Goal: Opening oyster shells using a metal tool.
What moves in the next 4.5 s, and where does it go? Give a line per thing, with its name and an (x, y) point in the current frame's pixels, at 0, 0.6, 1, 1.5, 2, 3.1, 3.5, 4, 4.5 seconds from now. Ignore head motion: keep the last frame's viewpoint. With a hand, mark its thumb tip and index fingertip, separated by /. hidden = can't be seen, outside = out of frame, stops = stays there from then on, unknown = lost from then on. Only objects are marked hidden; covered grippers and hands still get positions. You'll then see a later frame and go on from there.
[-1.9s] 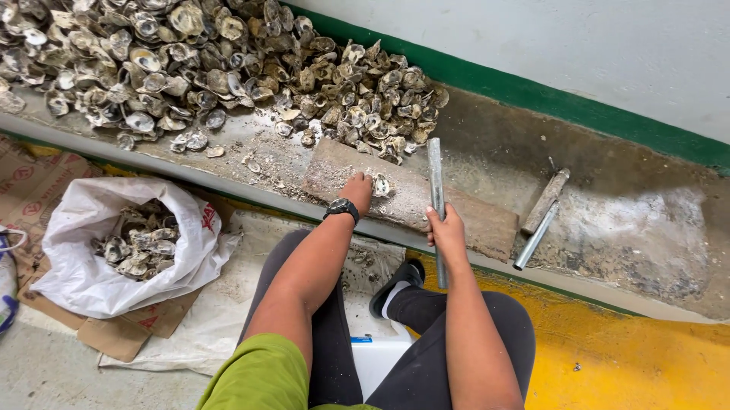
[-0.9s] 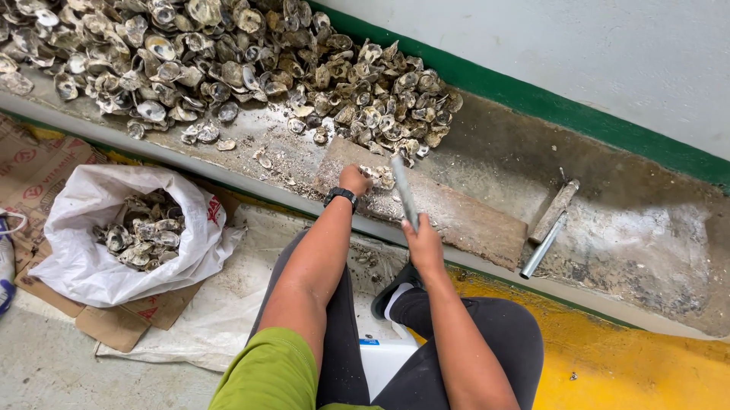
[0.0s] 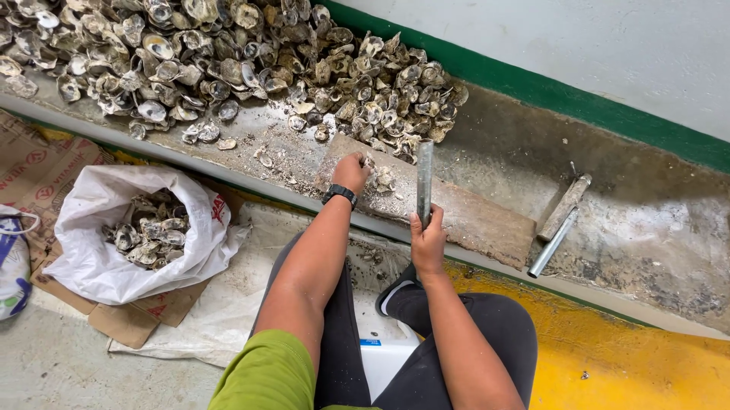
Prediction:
metal pipe: (423, 207) (403, 216) (425, 212) (409, 209) (419, 202) (438, 202) (422, 204) (399, 210) (418, 207)
left hand: (370, 171)/(364, 164) (366, 170)/(355, 159) (370, 168)/(364, 153) (368, 173)/(366, 169) (368, 172)/(366, 169) (370, 174)/(368, 171) (368, 173)/(366, 170) (351, 164)/(360, 159) (360, 165)/(362, 160)
right hand: (413, 212)/(425, 208) (397, 225)/(407, 223) (417, 222)/(431, 217) (402, 213)/(412, 217) (405, 210)/(417, 207) (418, 209)/(423, 213) (410, 214)/(418, 218) (395, 217)/(403, 220) (409, 211)/(417, 211)

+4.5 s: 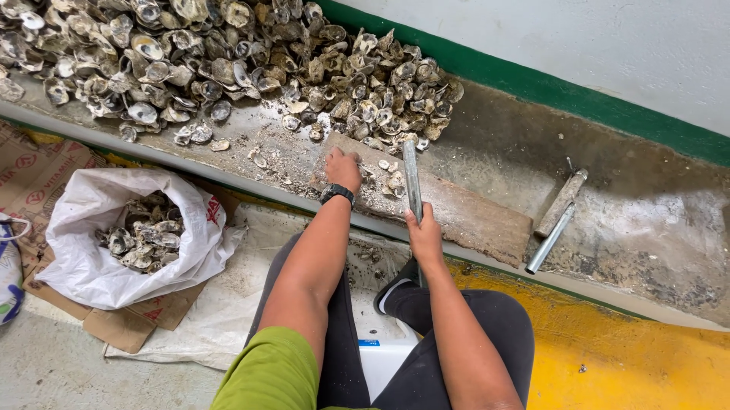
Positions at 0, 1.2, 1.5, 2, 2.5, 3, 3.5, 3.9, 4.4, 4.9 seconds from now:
metal pipe: (415, 205) (395, 214) (399, 226) (401, 220) (444, 198) (486, 212) (475, 211) (466, 206) (461, 207) (422, 212)
oyster shell cluster: (355, 166) (365, 174) (370, 173) (370, 167) (363, 157) (165, 218) hidden hidden hidden hidden
small oyster shell: (395, 184) (395, 184) (395, 184) (395, 184) (395, 184) (395, 184) (399, 180) (413, 166) (392, 155) (380, 175)
left hand: (356, 163)/(358, 158) (349, 168)/(349, 169) (366, 176)/(361, 170) (368, 166)/(364, 167) (356, 158)/(354, 153) (173, 221)/(137, 222) (401, 187)/(406, 179) (398, 161)/(405, 159) (393, 164)/(389, 144) (361, 166)/(361, 160)
right hand: (406, 209)/(414, 209) (391, 225)/(406, 219) (390, 219)/(394, 225) (391, 221)/(399, 219) (427, 202)/(431, 201) (483, 202)/(477, 205) (467, 202)/(463, 205) (459, 200)/(457, 204) (451, 203)/(451, 210) (415, 215)/(417, 217)

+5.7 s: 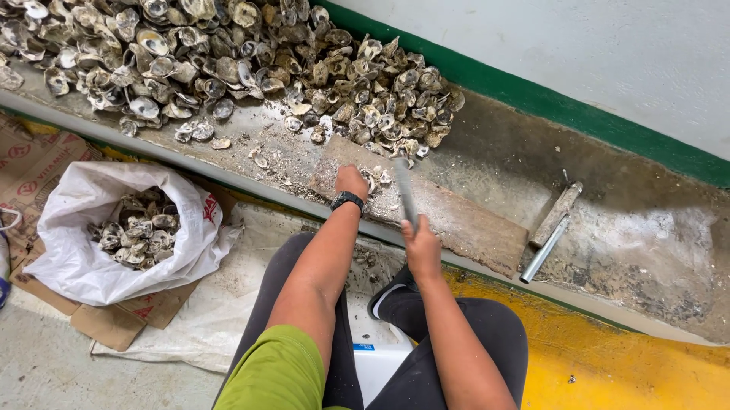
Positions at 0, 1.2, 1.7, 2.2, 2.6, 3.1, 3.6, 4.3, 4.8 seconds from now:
metal pipe: (411, 214) (433, 215) (429, 206) (404, 231) (403, 216) (459, 209) (467, 215) (467, 213) (454, 212)
small oyster shell: (374, 178) (372, 180) (375, 177) (375, 181) (375, 175) (373, 156) (216, 189) hidden hidden
left hand: (359, 179)/(356, 175) (361, 177)/(361, 174) (366, 174)/(364, 172) (371, 177)/(366, 175) (371, 175)/(366, 174) (375, 162)/(376, 158) (204, 187)/(202, 184) (373, 144)/(370, 134) (379, 152)/(375, 139)
right hand: (411, 223)/(414, 221) (429, 216)/(426, 227) (417, 215)/(420, 222) (397, 224)/(408, 227) (396, 224)/(410, 223) (454, 205)/(447, 213) (464, 206)/(454, 213) (471, 205)/(455, 210) (458, 202)/(444, 209)

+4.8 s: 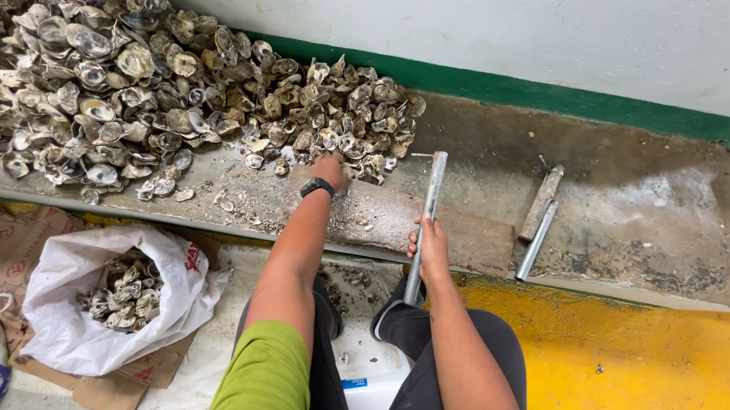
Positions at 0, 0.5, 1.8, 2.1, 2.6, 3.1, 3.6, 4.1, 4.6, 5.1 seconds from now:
metal pipe: (427, 224) (420, 225) (399, 228) (386, 241) (383, 240) (381, 238) (406, 231) (404, 229) (383, 237) (383, 238)
dark oyster shell: (343, 166) (349, 176) (345, 194) (351, 200) (352, 199) (352, 198) (350, 191) (347, 184) (352, 198) (355, 199)
left hand: (347, 171)/(342, 159) (349, 179)/(354, 167) (341, 196)/(335, 193) (344, 201)/(338, 202) (348, 200)/(341, 204) (346, 200)/(342, 204) (344, 196)/(341, 193) (345, 192)/(342, 185) (344, 198)/(340, 196) (348, 200)/(343, 198)
right hand: (428, 214)/(416, 223) (419, 215)/(409, 224) (395, 233)/(401, 236) (381, 243)/(392, 241) (378, 246)/(389, 247) (375, 245)/(389, 244) (401, 228)/(400, 236) (397, 230)/(398, 237) (379, 242)/(392, 238) (380, 248)/(394, 245)

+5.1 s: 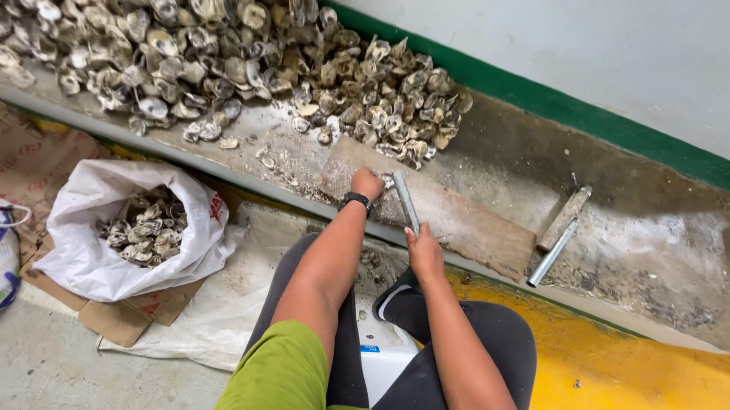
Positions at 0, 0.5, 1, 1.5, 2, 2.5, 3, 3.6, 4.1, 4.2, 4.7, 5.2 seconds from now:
metal pipe: (412, 222) (413, 232) (429, 221) (455, 226) (452, 227) (455, 225) (449, 220) (446, 220) (446, 204) (437, 204) (433, 224) (420, 237)
dark oyster shell: (386, 181) (387, 178) (382, 172) (348, 166) hidden hidden hidden hidden hidden hidden hidden hidden
large oyster shell cluster: hidden hidden hidden hidden hidden hidden (367, 124) (363, 131) (379, 178) (367, 186) (381, 177) (381, 175)
left hand: (379, 181)/(374, 178) (379, 180)/(378, 173) (382, 175)/(379, 172) (344, 171)/(341, 170) (157, 216)/(121, 209) (359, 124)/(355, 110) (360, 127)/(362, 124) (368, 139)/(354, 118) (365, 168)/(368, 157) (352, 180)/(357, 172) (363, 184)/(365, 180) (363, 184)/(367, 179)
right hand: (408, 231)/(421, 231) (408, 224)/(408, 234) (417, 224)/(428, 210) (456, 215)/(444, 218) (457, 214)/(444, 217) (460, 211)/(445, 213) (454, 208)/(439, 211) (448, 209)/(437, 211) (437, 211)/(437, 202) (431, 214)/(434, 206) (425, 230)/(433, 225) (415, 233)/(413, 242)

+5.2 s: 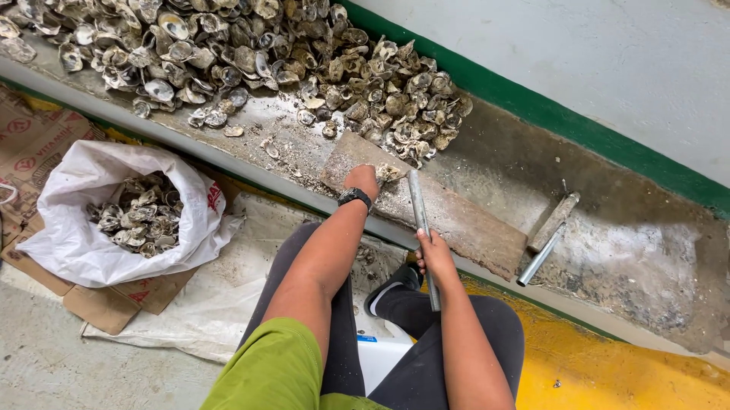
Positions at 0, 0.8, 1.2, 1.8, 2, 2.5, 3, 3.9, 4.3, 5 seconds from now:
metal pipe: (423, 235) (416, 221) (412, 225) (410, 218) (412, 217) (411, 216) (407, 221) (438, 225) (434, 213) (415, 219)
large oyster shell cluster: (387, 173) (386, 178) (386, 178) (383, 175) (386, 174) (383, 175) (384, 174) (368, 166) (377, 170) (377, 168)
left hand: (369, 181)/(373, 177) (371, 184)/(375, 179) (370, 184)/(372, 181) (370, 184)/(374, 178) (375, 189)/(376, 177) (369, 183)/(374, 179) (369, 180)/(373, 177) (367, 174)/(363, 163) (376, 179)/(367, 169) (376, 175)/(370, 175)
right hand: (420, 230)/(417, 239) (411, 224)/(423, 227) (407, 229)/(419, 232) (404, 227)/(417, 232) (406, 223)/(415, 229) (408, 225)/(419, 228) (403, 231)/(416, 234) (429, 227)/(428, 237) (420, 220)/(426, 219) (408, 221)/(416, 227)

